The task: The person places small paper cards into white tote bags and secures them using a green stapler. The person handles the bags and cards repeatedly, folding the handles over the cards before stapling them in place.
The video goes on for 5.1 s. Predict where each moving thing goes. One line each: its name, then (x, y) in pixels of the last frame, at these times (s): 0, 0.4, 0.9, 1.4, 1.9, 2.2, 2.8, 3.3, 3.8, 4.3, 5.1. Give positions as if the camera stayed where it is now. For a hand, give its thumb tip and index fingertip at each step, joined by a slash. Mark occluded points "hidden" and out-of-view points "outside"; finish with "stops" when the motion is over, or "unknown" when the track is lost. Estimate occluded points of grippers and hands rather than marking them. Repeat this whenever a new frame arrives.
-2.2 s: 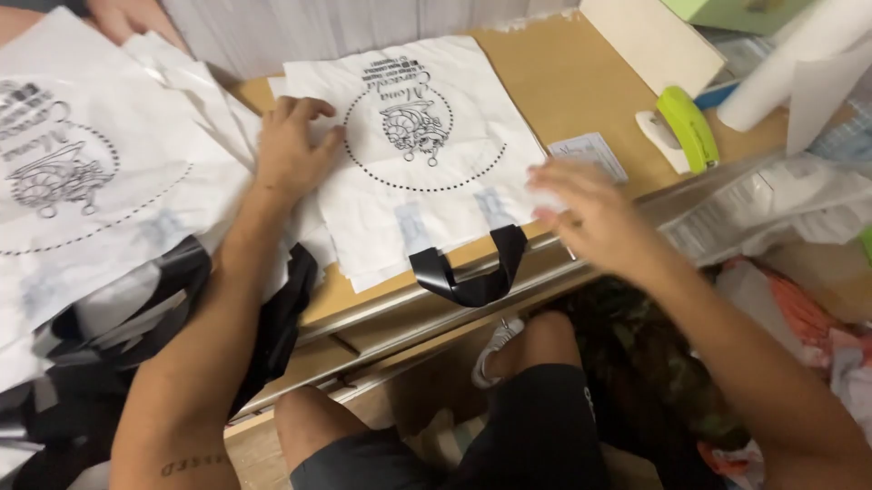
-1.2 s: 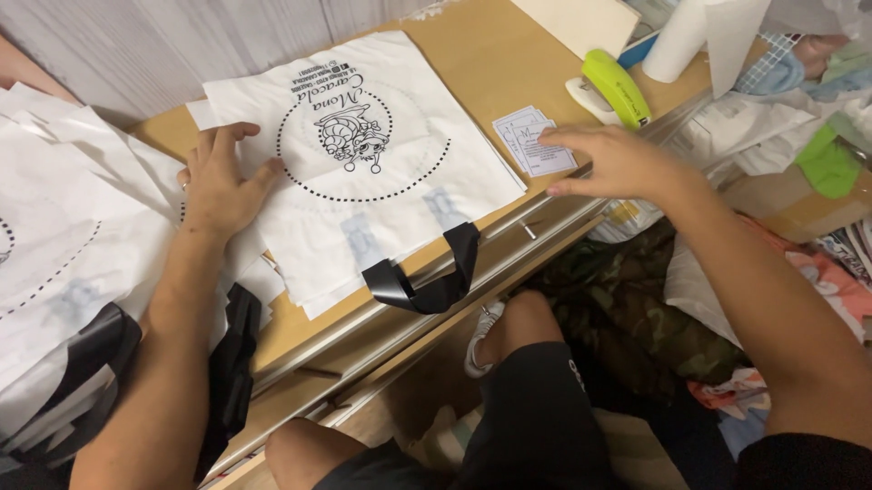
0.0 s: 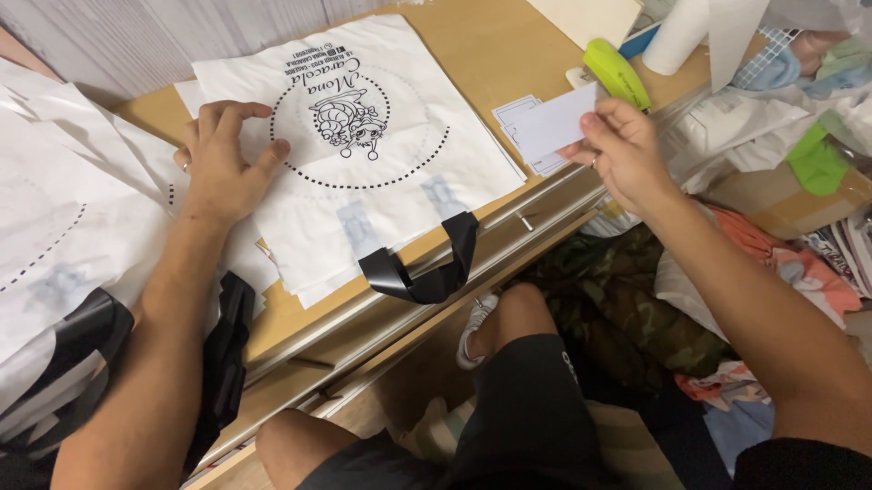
single printed paper card: (556, 124) (455, 147) (456, 162) stops
stack of printed paper cards: (525, 131) (525, 131) (547, 143) (579, 147) (582, 153) (580, 118) (321, 121) (307, 119) (358, 130) (325, 139) (341, 165)
left hand: (282, 145)/(265, 116) (280, 144)/(264, 117) (282, 148)/(268, 122) (283, 148)/(270, 122) (286, 150)/(272, 124) (339, 164)/(333, 130) (301, 118)/(302, 117) (258, 107)/(287, 97) (292, 123)/(280, 108) (286, 108)/(355, 104) (332, 133)/(331, 120)
right hand: (585, 116)/(580, 113) (484, 167)/(478, 165) (545, 155)/(578, 138) (575, 166)/(600, 136) (570, 158)/(588, 140) (569, 139)/(579, 125) (365, 124)/(371, 102) (358, 116)/(359, 93) (385, 124)/(386, 98) (345, 127)/(357, 99) (375, 155)/(382, 130)

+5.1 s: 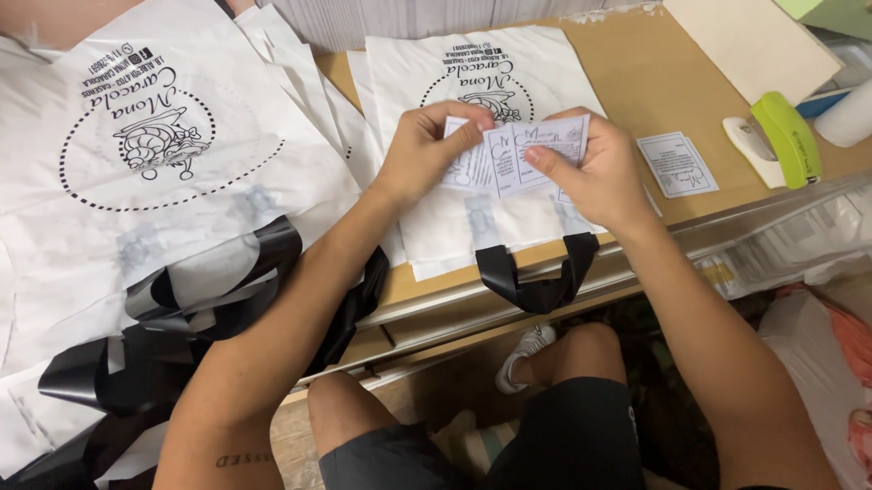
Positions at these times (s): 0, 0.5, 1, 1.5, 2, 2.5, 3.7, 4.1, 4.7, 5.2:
stack of printed paper cards: (515, 154) (520, 134) (625, 222) (734, 370) outside (565, 487) outside outside outside (541, 482)
left hand: (492, 125)/(494, 113) (503, 137)/(495, 120) (599, 123)/(577, 115) (685, 221)/(728, 197) outside outside/(553, 457) outside/(515, 476) outside/(506, 488) outside/(510, 455) (518, 486)/(509, 450)
right hand: (525, 155)/(539, 133) (529, 137)/(542, 117) (623, 221)/(634, 185) (742, 373)/(742, 346) (697, 485)/(702, 481) outside/(561, 489) outside/(567, 472) outside/(579, 477) outside/(576, 470) outside/(572, 466)

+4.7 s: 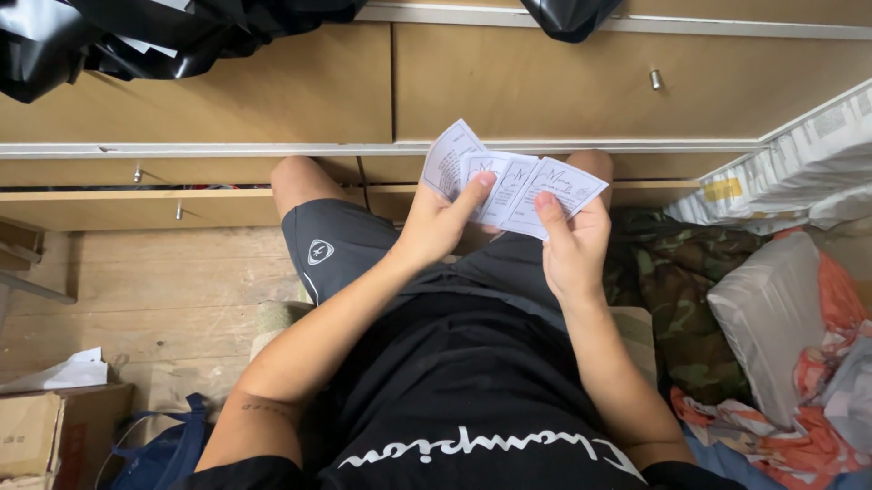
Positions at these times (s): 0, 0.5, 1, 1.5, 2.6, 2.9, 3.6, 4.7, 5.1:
stack of printed paper cards: (510, 184) (512, 184) (513, 179) (500, 189) (495, 188) (530, 191) (500, 216) (570, 186) (581, 189)
left hand: (505, 184)/(489, 160) (490, 172)/(488, 164) (498, 178)/(483, 150) (510, 207)/(506, 183) (504, 202)/(505, 187) (492, 206)/(477, 170) (469, 231)/(478, 212) (495, 253)/(492, 258) (446, 263)/(454, 255)
right hand: (535, 190)/(550, 169) (539, 190)/(547, 172) (553, 188)/(562, 167) (541, 195)/(533, 187) (534, 201)/(524, 188) (565, 198)/(575, 175) (531, 213)/(526, 199) (574, 186)/(592, 163) (586, 191)/(601, 168)

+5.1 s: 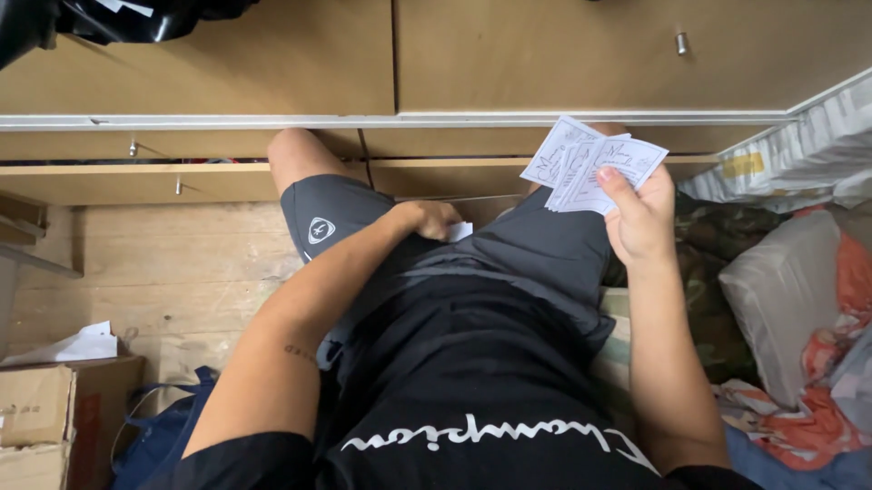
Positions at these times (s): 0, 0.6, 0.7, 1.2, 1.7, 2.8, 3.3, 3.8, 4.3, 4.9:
stack of printed paper cards: (593, 166) (514, 178) (508, 184) (530, 171) (516, 184) (493, 227) (495, 221) (518, 195) (516, 184) (503, 180)
left hand: (449, 241)/(458, 233) (482, 167)/(481, 173) (482, 169)/(487, 173) (494, 161)/(515, 134) (516, 194)/(516, 178) (517, 251)/(552, 204) (508, 227)/(526, 190) (514, 185)/(514, 186) (499, 153)/(496, 164) (503, 152)/(491, 151)
right hand: (598, 168)/(616, 143) (532, 173)/(541, 149) (523, 181)/(531, 155) (539, 174)/(557, 152) (522, 195)/(572, 125) (492, 248)/(488, 190) (495, 242)/(500, 178) (513, 225)/(544, 150) (523, 226)/(556, 157) (512, 243)/(521, 179)

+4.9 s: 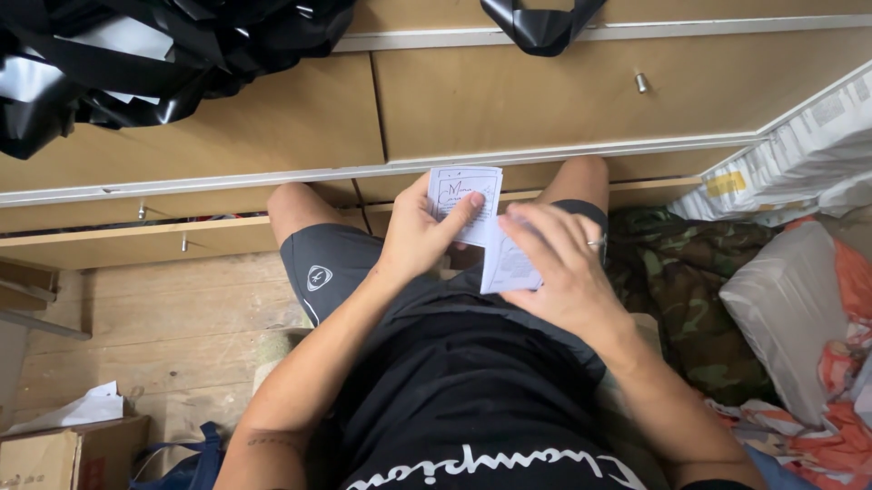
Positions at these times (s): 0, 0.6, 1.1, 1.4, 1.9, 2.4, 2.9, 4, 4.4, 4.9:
stack of printed paper cards: (484, 222) (495, 233) (473, 266) (475, 267) (566, 135) outside outside outside outside outside
white printed tote bag with black handles: (542, 24) (542, 24) (542, 24) (542, 24) (542, 24) (542, 24) (542, 24) (542, 24) (542, 24) outside
left hand: (481, 197)/(471, 196) (501, 247)/(512, 220) (495, 272)/(513, 255) (512, 281)/(531, 214) (580, 169)/(607, 110) outside outside outside outside outside
right hand: (499, 279)/(499, 221) (484, 251)/(486, 205) (465, 286)/(465, 224) (472, 274)/(460, 235) (539, 181)/(584, 94) outside outside outside outside outside

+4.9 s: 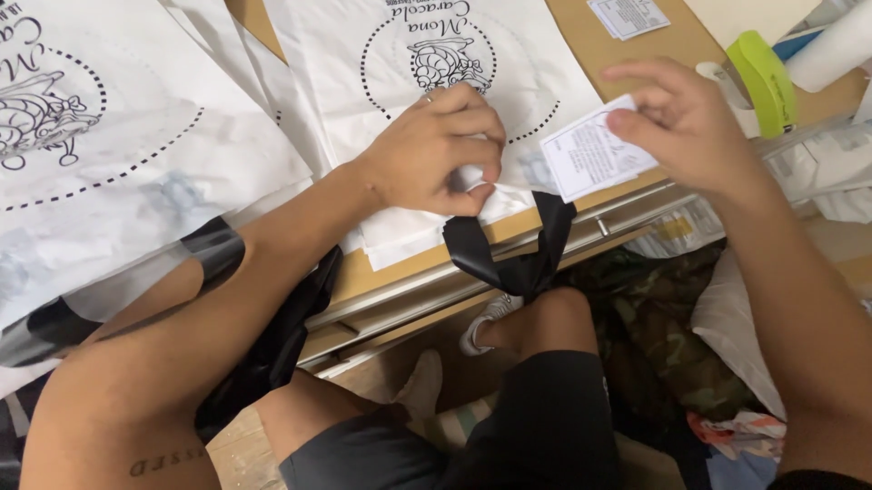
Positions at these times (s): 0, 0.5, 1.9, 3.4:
single printed paper card: (597, 150) (545, 231) (499, 205) hidden
white printed tote bag with black handles: (450, 84) (451, 89) (453, 98) (461, 105)
left hand: (489, 183)/(488, 182) (491, 171)/(492, 172) (493, 168)/(489, 182) (521, 132)/(509, 135)
right hand: (611, 120)/(598, 74) (586, 279)/(583, 206) (539, 202)/(518, 199) (634, 171)/(637, 168)

